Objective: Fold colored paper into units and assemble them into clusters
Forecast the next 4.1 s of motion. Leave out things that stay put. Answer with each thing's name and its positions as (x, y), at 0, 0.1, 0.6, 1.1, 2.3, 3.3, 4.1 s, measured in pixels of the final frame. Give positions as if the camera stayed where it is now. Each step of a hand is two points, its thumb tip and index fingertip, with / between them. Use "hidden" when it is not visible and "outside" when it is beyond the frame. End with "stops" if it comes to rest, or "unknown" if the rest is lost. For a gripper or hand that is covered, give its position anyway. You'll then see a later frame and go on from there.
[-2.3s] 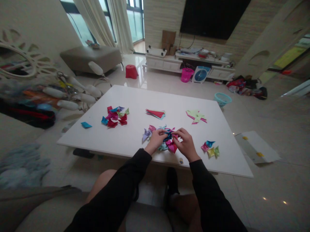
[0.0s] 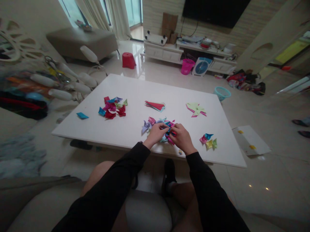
blue folded paper unit: (169, 129) (168, 130) (198, 134) (197, 139) stops
red folded paper unit: (122, 112) (122, 112) (122, 112) (122, 112) (129, 109) (167, 119) (164, 127)
left hand: (168, 129)/(170, 129) (169, 129)/(170, 129) (165, 125)/(167, 125) (150, 119)/(151, 118) (139, 118)/(138, 114) (164, 127)/(164, 127) (162, 130)/(163, 131)
right hand: (170, 133)/(169, 134) (170, 133)/(170, 134) (199, 135)/(199, 137) (195, 131)/(198, 131) (174, 128)/(174, 130) (169, 121)/(171, 120) (163, 127)/(163, 123)

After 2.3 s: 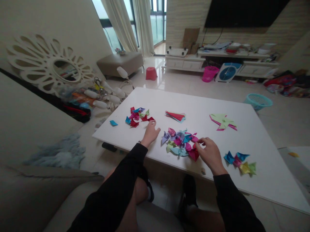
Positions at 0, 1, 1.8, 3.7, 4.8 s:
red folded paper unit: (151, 120) (190, 133) (186, 142) (229, 170) hidden
left hand: (159, 128)/(159, 125) (185, 141)/(186, 141) (182, 144)/(185, 145) (167, 132)/(168, 131) (128, 128)/(128, 126)
right hand: (196, 143)/(197, 145) (192, 135)/(194, 134) (184, 141)/(185, 136) (222, 157)/(223, 154) (201, 149)/(202, 149)

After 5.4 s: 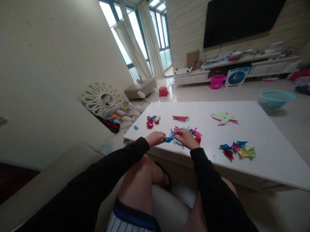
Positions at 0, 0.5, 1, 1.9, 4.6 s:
blue folded paper unit: (169, 139) (170, 139) (177, 140) (235, 153) (234, 154)
left hand: (164, 141)/(164, 142) (167, 139)/(168, 141) (175, 140)/(178, 141) (184, 141)/(187, 140) unknown
right hand: (174, 136)/(175, 136) (172, 142)/(170, 139) (181, 142)/(179, 142) (242, 155)/(240, 154) (183, 143)/(184, 145)

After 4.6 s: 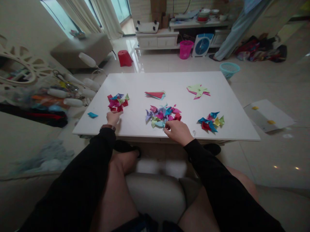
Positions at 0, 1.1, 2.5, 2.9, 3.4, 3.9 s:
red folded paper unit: hidden (171, 125) (199, 112) (202, 114) stops
right hand: (166, 128)/(167, 129) (173, 126)/(172, 126) (201, 112)/(202, 112) (199, 107)/(200, 107) (135, 101)/(133, 97) (127, 101)/(126, 100)

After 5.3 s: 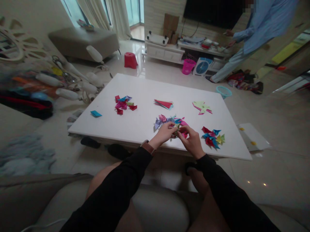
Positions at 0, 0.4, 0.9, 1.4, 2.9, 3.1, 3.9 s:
light green folded paper unit: (176, 128) (176, 127) (185, 126) (220, 133) (218, 134) stops
dark red folded paper unit: (133, 108) (133, 108) (133, 108) (133, 108) (133, 108) (139, 111) (174, 126)
left hand: (178, 128)/(178, 127) (177, 128)/(177, 126) (175, 127)/(176, 125) (175, 127)/(176, 125) (156, 109)/(158, 113) (154, 108)/(156, 112) (176, 122)/(174, 120)
right hand: (178, 132)/(178, 131) (177, 131)/(177, 132) (188, 128)/(187, 127) (222, 133)/(222, 134) (131, 112)/(132, 112) unknown

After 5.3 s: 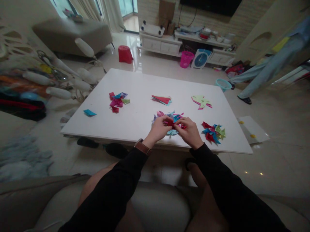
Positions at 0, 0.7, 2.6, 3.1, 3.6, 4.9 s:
dark red folded paper unit: (170, 123) (178, 122) (212, 129) stops
blue folded paper unit: (90, 113) (90, 113) (90, 113) (87, 112) (99, 112) (190, 122)
left hand: (173, 128)/(174, 122) (175, 129)/(175, 119) (114, 117)/(105, 113) (105, 113)/(96, 111) (108, 115)/(106, 114) (187, 125)/(191, 125)
right hand: (175, 124)/(174, 127) (183, 124)/(182, 125) (170, 154)/(169, 157) (167, 159)/(168, 162) (172, 152)/(172, 154) (193, 126)/(191, 125)

